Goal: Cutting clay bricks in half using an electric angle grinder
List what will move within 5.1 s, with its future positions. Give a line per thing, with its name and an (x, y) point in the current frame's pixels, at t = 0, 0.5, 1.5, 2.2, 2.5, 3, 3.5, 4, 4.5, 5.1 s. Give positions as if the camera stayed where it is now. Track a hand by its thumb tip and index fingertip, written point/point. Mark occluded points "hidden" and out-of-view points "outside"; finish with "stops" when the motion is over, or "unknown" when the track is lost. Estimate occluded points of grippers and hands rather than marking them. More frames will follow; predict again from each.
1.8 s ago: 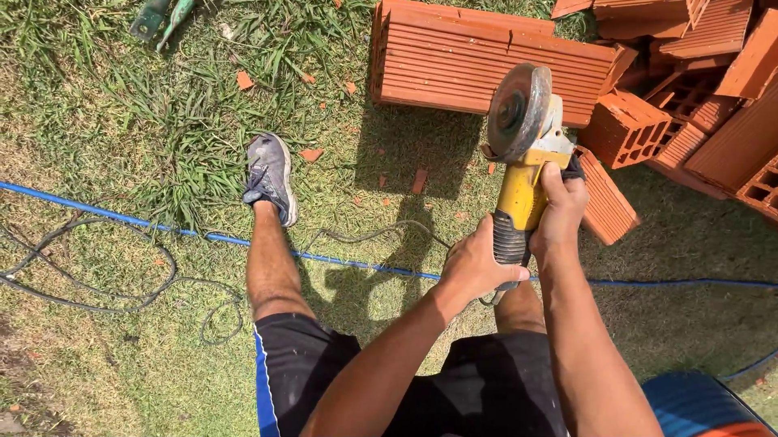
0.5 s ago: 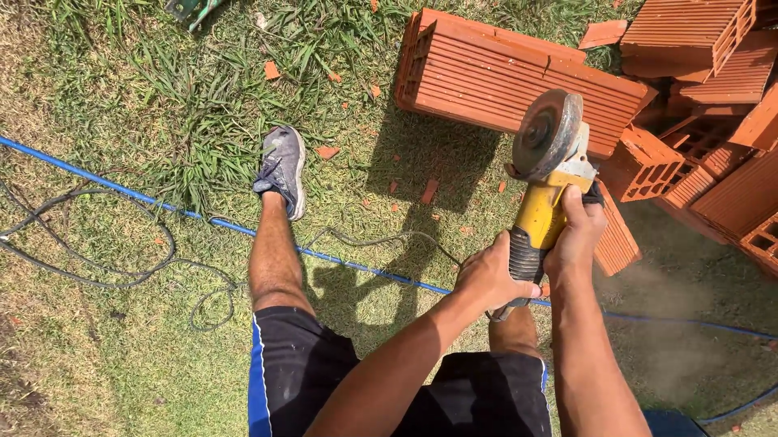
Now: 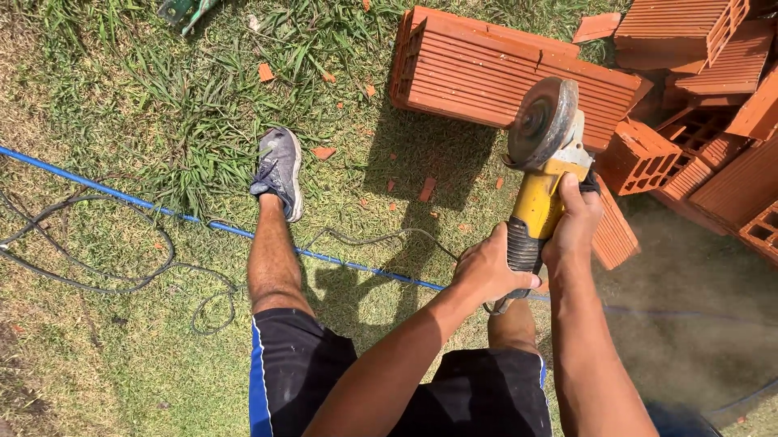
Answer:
yellow angle grinder: (542, 186) (544, 179) (550, 162) (552, 159) (553, 160) (548, 170) (537, 193) (534, 205) (535, 207) (553, 164)
left hand: (534, 280)/(506, 227) (533, 275)/(509, 227) (547, 261)/(521, 222) (554, 261)/(525, 226) (553, 261)/(525, 225) (546, 271)/(519, 233) (538, 288)/(513, 249) (537, 300)/(510, 260) (538, 303)/(511, 261) (555, 266)/(525, 229)
right hand: (569, 161)/(565, 175) (570, 156)/(567, 167) (572, 141)/(570, 160) (578, 140)/(576, 160) (577, 140)/(574, 158) (570, 149)/(571, 172) (560, 171)/(561, 189) (559, 187)/(559, 204) (557, 186)/(559, 204) (577, 140)/(578, 164)

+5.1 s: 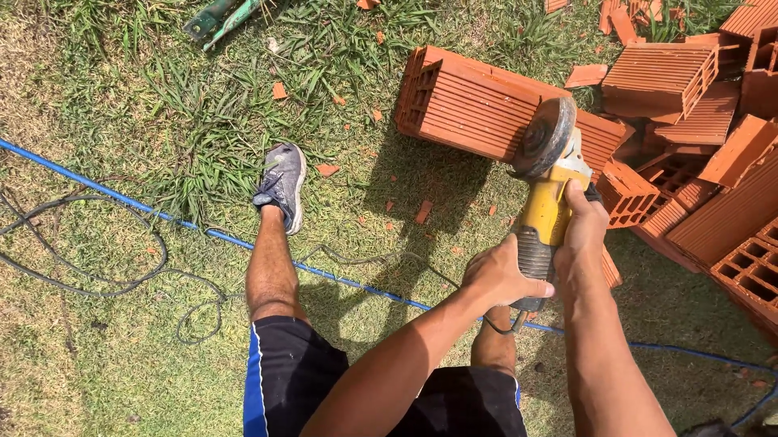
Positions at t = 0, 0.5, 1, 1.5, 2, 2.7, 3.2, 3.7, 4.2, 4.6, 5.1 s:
yellow angle grinder: (548, 195) (553, 186) (560, 176) (556, 179) (556, 184) (549, 199) (555, 184) (551, 188) (537, 211) (525, 230) (496, 255)
left hand: (547, 290)/(520, 253) (551, 282)/(524, 247) (561, 272)/(532, 239) (560, 273)/(528, 241) (556, 284)/(527, 248) (558, 298)/(526, 259) (557, 279)/(531, 244) (558, 285)/(527, 250) (545, 308)/(516, 270) (529, 327)/(506, 290) (493, 341)/(476, 300)
right hand: (570, 176)/(570, 197) (576, 168)/(576, 188) (580, 154)/(582, 179) (574, 156)/(575, 183) (572, 161)/(575, 189) (572, 184)/(572, 204) (574, 161)/(575, 186) (567, 162)/(573, 190) (557, 188)/(557, 213) (546, 213)/(546, 232) (510, 238)/(511, 258)

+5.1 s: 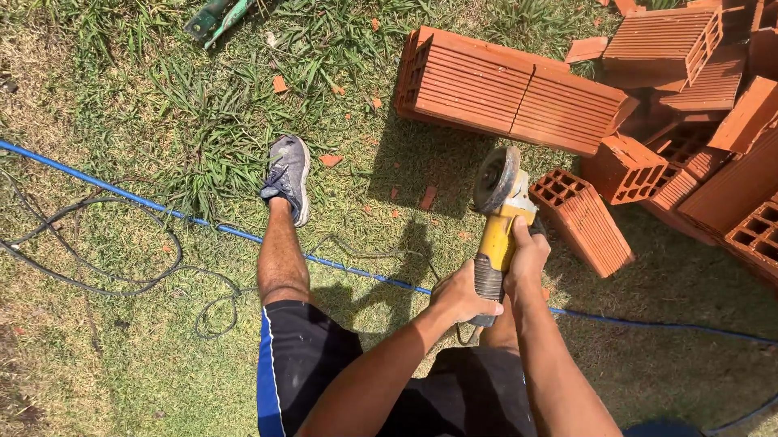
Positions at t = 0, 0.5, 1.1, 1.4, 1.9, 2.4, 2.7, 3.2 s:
yellow angle grinder: (500, 228) (484, 228) (490, 219) (487, 217) (490, 206) stops
left hand: (499, 311)/(481, 273) (471, 287)/(459, 248) (484, 274)/(468, 235) (482, 272)/(469, 232) (486, 264)/(473, 228) (488, 256)/(470, 218) (487, 258)/(470, 220) (482, 262)/(469, 226)
right hand: (513, 211)/(515, 232) (490, 233)/(493, 239) (496, 214)/(498, 226) (493, 226)/(504, 218) (497, 215)/(500, 214) (496, 205)/(499, 202) stops

